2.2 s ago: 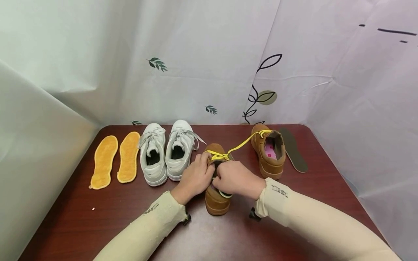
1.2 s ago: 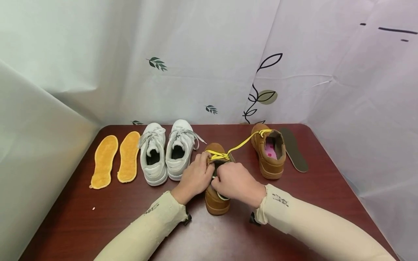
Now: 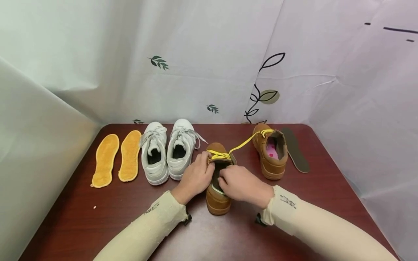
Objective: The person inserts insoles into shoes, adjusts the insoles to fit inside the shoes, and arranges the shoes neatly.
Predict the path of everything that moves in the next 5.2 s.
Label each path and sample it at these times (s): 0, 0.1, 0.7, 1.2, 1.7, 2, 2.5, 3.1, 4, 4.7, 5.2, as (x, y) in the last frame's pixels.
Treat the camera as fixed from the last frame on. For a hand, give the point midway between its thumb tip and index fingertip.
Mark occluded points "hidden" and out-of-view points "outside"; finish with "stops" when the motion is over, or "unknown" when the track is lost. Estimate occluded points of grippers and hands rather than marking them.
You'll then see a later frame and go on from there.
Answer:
brown shoe with yellow laces: (219, 178) (219, 178) (219, 179) (220, 179) (219, 179) (219, 178) (220, 179) (220, 178) (219, 178) (220, 175) (233, 154)
dark olive insole: (219, 178) (219, 178) (220, 176) (220, 176) (219, 176) (220, 178) (220, 177) (220, 178) (220, 179) (224, 179) (237, 162)
left hand: (209, 161) (209, 161) (209, 161) (209, 161) (210, 161) (210, 161) (210, 161) (210, 161) (205, 159) (196, 159) (205, 146)
right hand: (218, 184) (220, 185) (221, 191) (222, 195) (225, 194) (225, 207) (226, 209) (228, 207) (217, 211) (225, 210) (238, 188)

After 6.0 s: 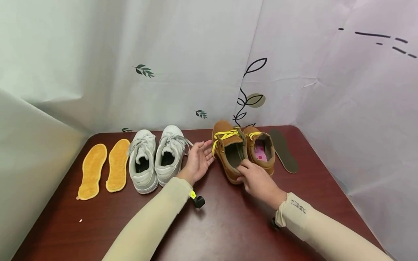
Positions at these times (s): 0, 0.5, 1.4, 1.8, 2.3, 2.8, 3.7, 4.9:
brown shoe with yellow laces: (260, 152) (260, 152) (260, 152) (260, 152) (261, 153) (261, 152) (265, 147) (247, 142)
left hand: (206, 142) (212, 146) (215, 156) (212, 167) (200, 177) (197, 179) (194, 177) (198, 171)
right hand: (235, 178) (237, 175) (236, 170) (250, 164) (262, 173) (262, 175) (268, 174) (253, 182)

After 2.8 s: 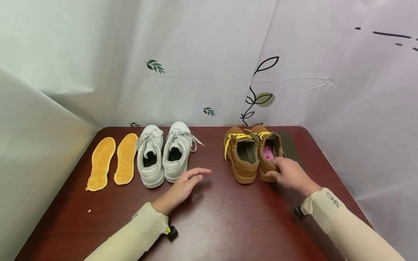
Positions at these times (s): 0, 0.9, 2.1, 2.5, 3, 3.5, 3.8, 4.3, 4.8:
brown shoe with yellow laces: (268, 152) (273, 147) (257, 142) (235, 152) (219, 164) (214, 170) (212, 178) (213, 185) (211, 185)
left hand: (204, 176) (201, 174) (206, 168) (203, 160) (199, 161) (203, 169) (199, 174) (201, 179) (201, 181)
right hand: (269, 175) (275, 174) (261, 182) (240, 194) (223, 208) (215, 214) (214, 215) (215, 219) (213, 220)

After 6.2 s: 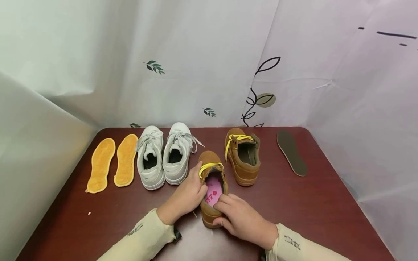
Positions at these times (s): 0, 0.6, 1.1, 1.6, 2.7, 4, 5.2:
dark olive insole: (291, 153) (291, 153) (291, 153) (291, 153) (290, 154) (294, 159) (245, 201)
right hand: (210, 221) (210, 220) (246, 161) (281, 146) (284, 153) (291, 155) (237, 197)

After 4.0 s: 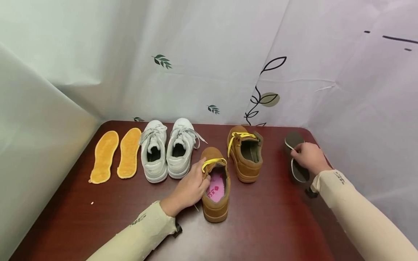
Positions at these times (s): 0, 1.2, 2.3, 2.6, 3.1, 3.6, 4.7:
dark olive insole: (297, 157) (252, 193) (232, 200) (226, 192) (224, 194) (223, 190) (219, 187)
right hand: (293, 154) (241, 192) (221, 198) (217, 192) (215, 203) (220, 196) (214, 192)

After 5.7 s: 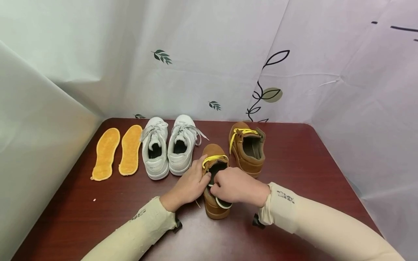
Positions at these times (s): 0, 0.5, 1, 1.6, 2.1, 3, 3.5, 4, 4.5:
right hand: (216, 193) (215, 189) (211, 193) (213, 192) (212, 196) (216, 213) (215, 213) (215, 216) (217, 219)

